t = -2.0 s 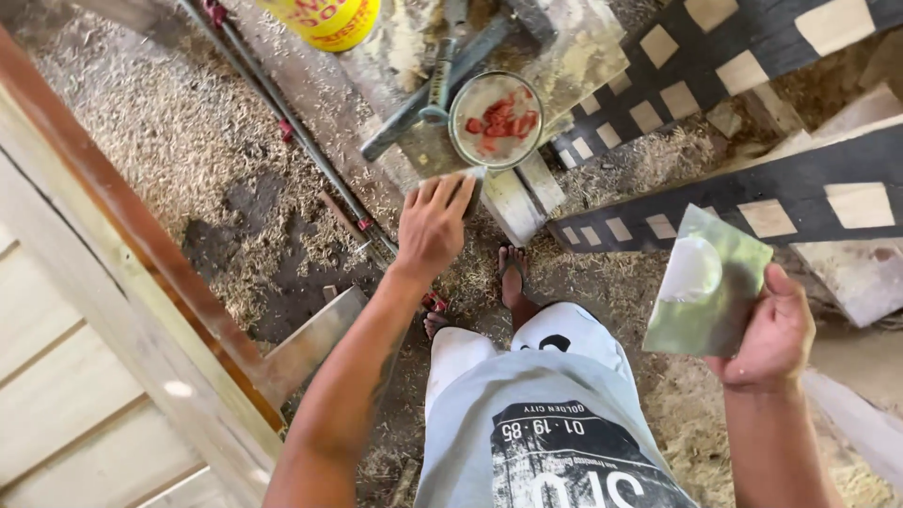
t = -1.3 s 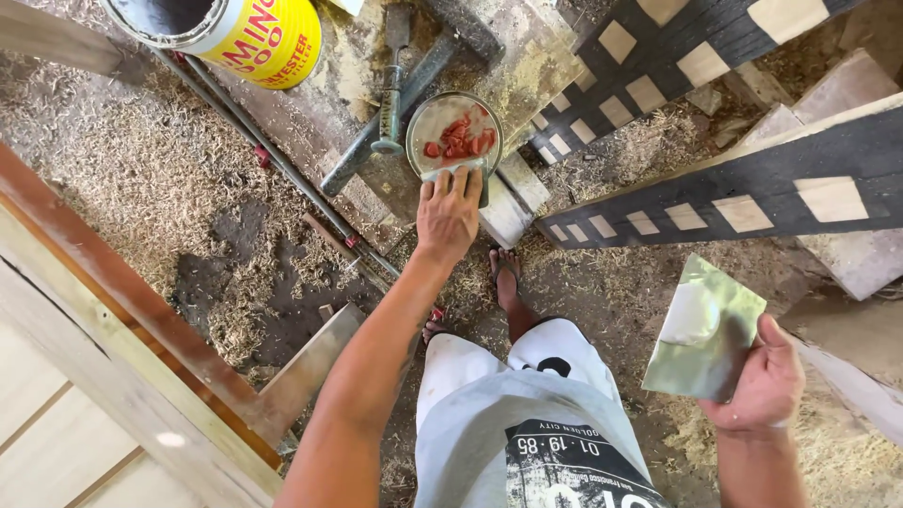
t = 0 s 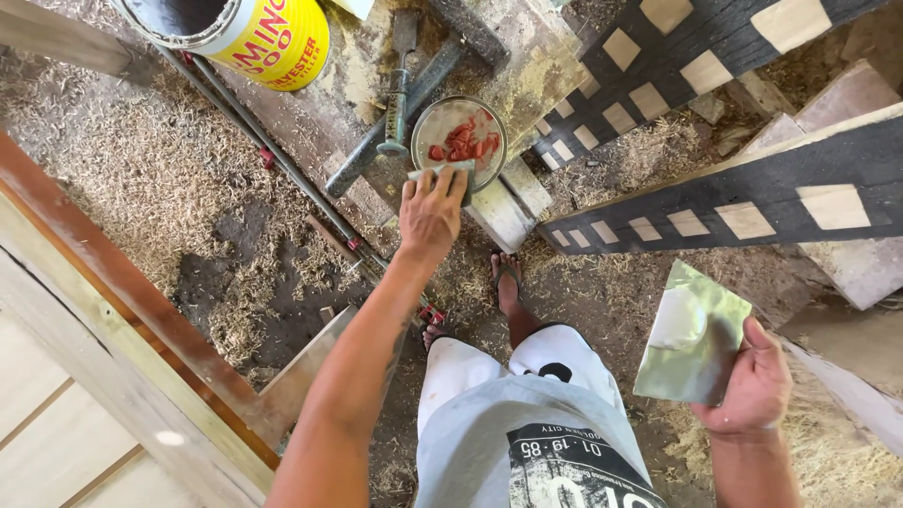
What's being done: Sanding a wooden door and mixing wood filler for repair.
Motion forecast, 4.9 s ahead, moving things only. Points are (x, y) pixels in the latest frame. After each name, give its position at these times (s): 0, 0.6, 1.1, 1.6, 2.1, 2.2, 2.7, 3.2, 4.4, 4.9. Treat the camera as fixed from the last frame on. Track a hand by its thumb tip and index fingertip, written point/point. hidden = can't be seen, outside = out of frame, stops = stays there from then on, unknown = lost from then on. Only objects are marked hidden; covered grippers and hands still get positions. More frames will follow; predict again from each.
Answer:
dark metal scraper blade: (446, 176) (447, 184) (456, 171) (452, 184) (396, 250) (387, 266) (447, 191) (442, 199) (420, 217) (402, 345)
square metal mixing plate with filler: (691, 336) (687, 336) (685, 338) (682, 330) (620, 300) (602, 298) (638, 322) (652, 331) (604, 351) (568, 327)
left hand: (453, 196)/(462, 171) (445, 201)/(461, 176) (457, 190)/(473, 165) (453, 194)/(467, 168) (376, 254)/(376, 237) (368, 269)/(368, 253) (464, 216)/(473, 181) (447, 230)/(469, 195) (415, 225)/(422, 189) (385, 361)/(396, 322)
right hand: (759, 322)/(725, 304) (756, 322)/(722, 306) (749, 324)/(713, 324) (751, 316)/(711, 307) (684, 276)/(637, 276) (659, 264)/(622, 257) (701, 296)/(658, 279) (714, 311)/(677, 292) (671, 348)/(636, 321) (638, 300)/(577, 283)

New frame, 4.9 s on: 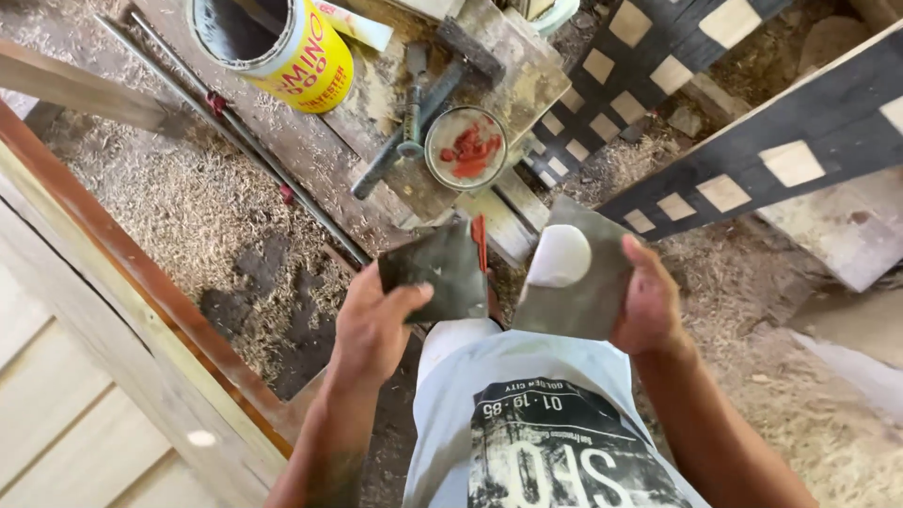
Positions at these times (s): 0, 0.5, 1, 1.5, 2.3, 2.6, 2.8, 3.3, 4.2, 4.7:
dark metal scraper blade: (437, 274) (603, 308) (619, 351) (617, 372) (637, 403) (575, 426) (527, 423) (519, 386) (548, 370) (599, 412)
square metal mixing plate with filler: (576, 271) (592, 269) (612, 306) (607, 321) (622, 331) (634, 353) (643, 354) (628, 367) (614, 325) (615, 337)
left hand: (424, 286)/(431, 255) (625, 336)/(613, 287) (645, 378)/(629, 331) (641, 397)/(624, 352) (667, 443)/(690, 433) (617, 443)/(620, 442) (552, 437)/(560, 430) (498, 397)/(489, 355) (540, 389)/(519, 350) (623, 461)/(628, 449)
right hand: (632, 237)/(579, 232) (644, 255)/(606, 264) (653, 281)/(607, 286) (648, 296)/(598, 295) (644, 266)/(580, 302) (648, 268)/(580, 301) (659, 272)/(580, 303) (610, 298)/(587, 335) (584, 277)/(566, 297) (598, 270)/(564, 307)

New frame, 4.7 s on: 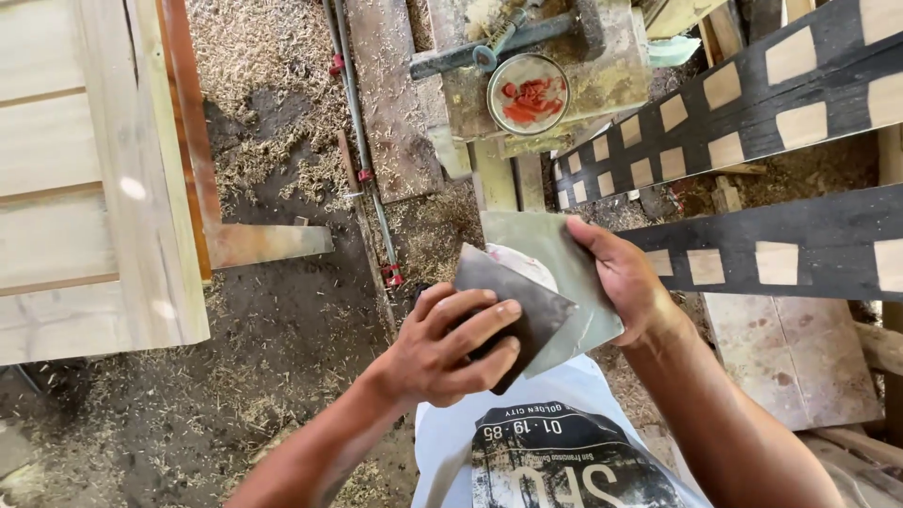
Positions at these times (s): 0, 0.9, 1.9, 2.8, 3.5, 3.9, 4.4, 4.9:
dark metal scraper blade: (508, 313) (474, 340) (495, 317) (488, 311) (486, 315) (494, 327) (499, 339) (493, 345)
square metal mixing plate with filler: (553, 285) (531, 255) (495, 274) (512, 288) (511, 295) (507, 296) (508, 297) (497, 295)
left hand: (502, 364)/(513, 351) (480, 395)/(501, 342) (502, 353)/(502, 301) (502, 357)/(495, 303) (502, 362)/(495, 311) (500, 365)/(495, 316) (509, 387)/(509, 330) (509, 398)/(513, 343)
right hand: (577, 220)/(528, 237) (587, 217)/(544, 205) (562, 264)/(519, 247) (570, 279)/(525, 263) (569, 288)/(523, 271) (569, 292)/(524, 271) (566, 290)/(521, 270) (564, 280)/(517, 269)

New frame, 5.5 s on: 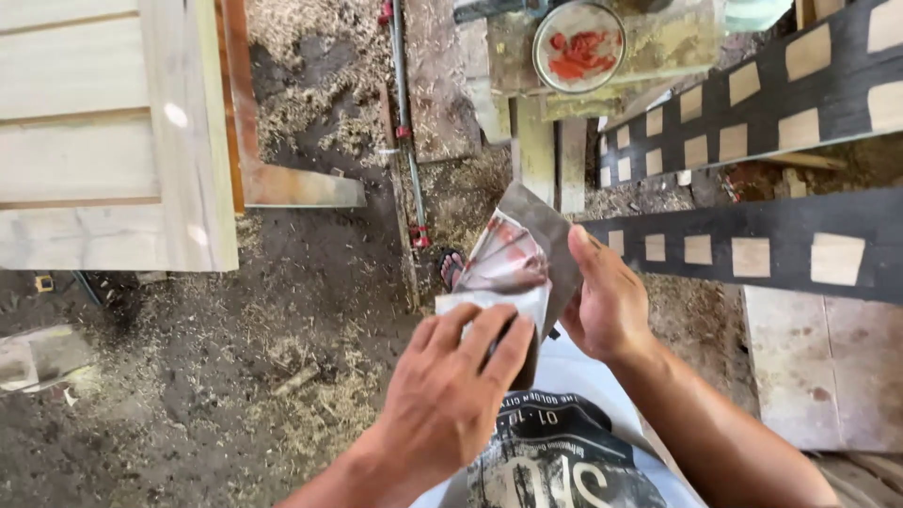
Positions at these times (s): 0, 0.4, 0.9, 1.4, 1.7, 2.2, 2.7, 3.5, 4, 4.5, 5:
dark metal scraper blade: (497, 325) (481, 306) (458, 319) (439, 291) (361, 247) (445, 239) (481, 256) (472, 248) (423, 258) (437, 257) (452, 269)
square metal mixing plate with filler: (516, 260) (514, 265) (520, 263) (516, 262) (537, 255) (516, 264) (515, 217) (512, 220) (541, 203) (487, 206) (471, 217)
left hand: (494, 367)/(516, 311) (483, 357)/(506, 306) (460, 343)/(481, 305) (462, 334)/(460, 330) (351, 263)/(333, 215) (418, 242)/(425, 204) (465, 259)/(472, 218) (459, 302)/(476, 281) (434, 286)/(427, 276) (431, 298)/(437, 238) (451, 305)/(455, 253)
right hand: (585, 230)/(533, 230) (579, 230)/(532, 241) (564, 206)/(500, 226) (556, 184)/(492, 209) (583, 183)/(546, 211) (528, 194)/(502, 225) (525, 183)/(521, 204) (536, 179)/(488, 204) (590, 146)/(535, 154) (557, 183)/(504, 175) (547, 206)/(502, 180)

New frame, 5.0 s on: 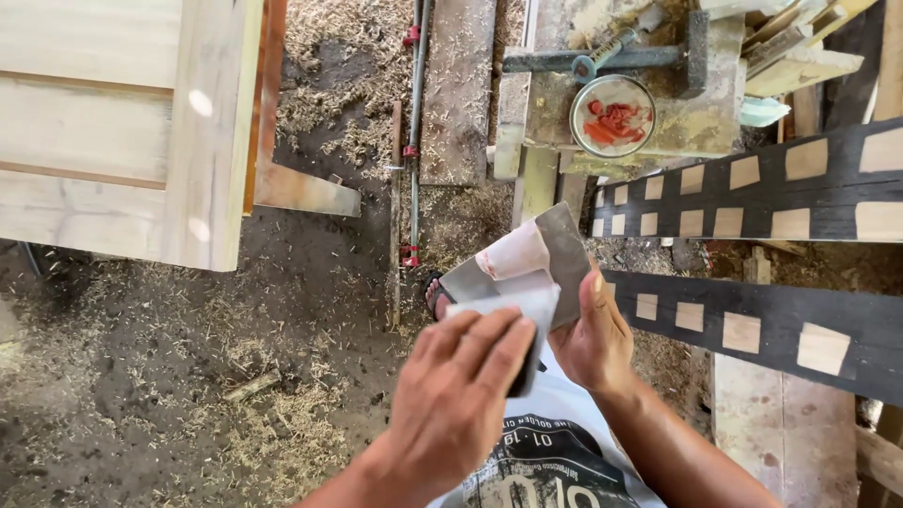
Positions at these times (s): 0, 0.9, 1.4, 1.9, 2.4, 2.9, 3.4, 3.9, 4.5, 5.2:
dark metal scraper blade: (511, 325) (511, 321) (513, 324) (499, 317) (497, 309) (512, 344) (507, 350) (493, 343) (511, 344) (501, 324)
square metal mixing plate with filler: (519, 268) (519, 275) (514, 286) (525, 302) (528, 301) (515, 287) (517, 286) (512, 298) (522, 306) (526, 280)
left hand: (503, 360)/(520, 311) (508, 365)/(521, 309) (506, 360)/(513, 306) (501, 362)/(508, 305) (502, 362)/(508, 310) (508, 400)/(528, 346) (495, 392)/(516, 336) (492, 389)/(516, 337) (486, 381)/(515, 329) (489, 376)/(512, 370)
right hand: (600, 273)/(552, 238) (598, 285)/(551, 249) (591, 294)/(547, 256) (589, 307)/(545, 272) (585, 304)/(539, 270) (594, 283)/(543, 255) (597, 280)/(542, 255) (582, 287)/(528, 266) (582, 285)/(523, 266) (577, 233)/(496, 250)

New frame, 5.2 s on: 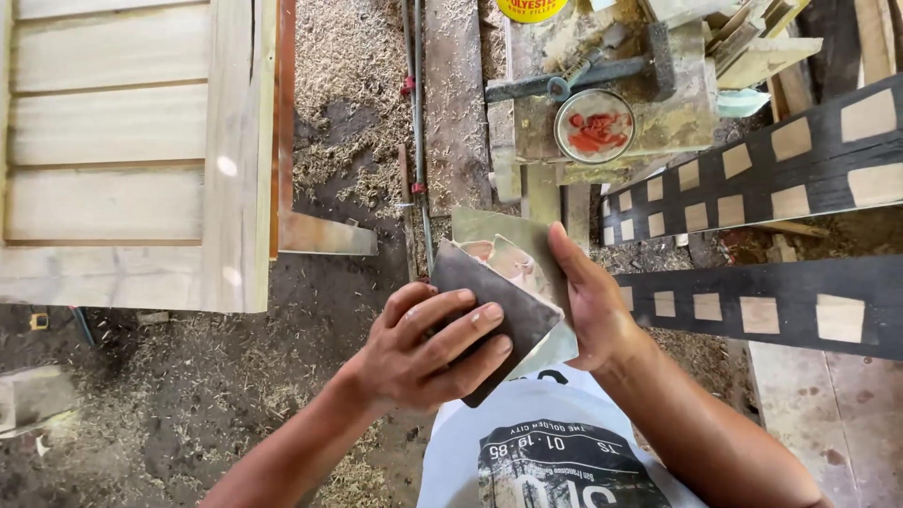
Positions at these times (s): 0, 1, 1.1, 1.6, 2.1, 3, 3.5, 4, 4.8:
dark metal scraper blade: (494, 310) (387, 258) (382, 252) (333, 248) (335, 256) (334, 239) (282, 229) (290, 253) (327, 294)
square metal mixing plate with filler: (519, 277) (532, 277) (524, 278) (436, 282) (400, 276) (419, 215) (346, 211) (372, 241) (466, 232)
left hand: (490, 360)/(506, 348) (351, 260)/(355, 241) (347, 254)/(354, 236) (310, 246)/(319, 231) (312, 251)/(318, 231) (313, 240)/(331, 213) (278, 276)/(274, 258) (298, 296)/(287, 288) (309, 319)/(298, 308)
right hand: (559, 228)/(489, 253) (559, 217)/(517, 241) (554, 217)/(520, 232) (451, 214)/(428, 247) (401, 214)/(395, 246) (419, 177)/(416, 200) (372, 187)/(333, 211) (387, 187)/(360, 209) (502, 174)/(460, 190)

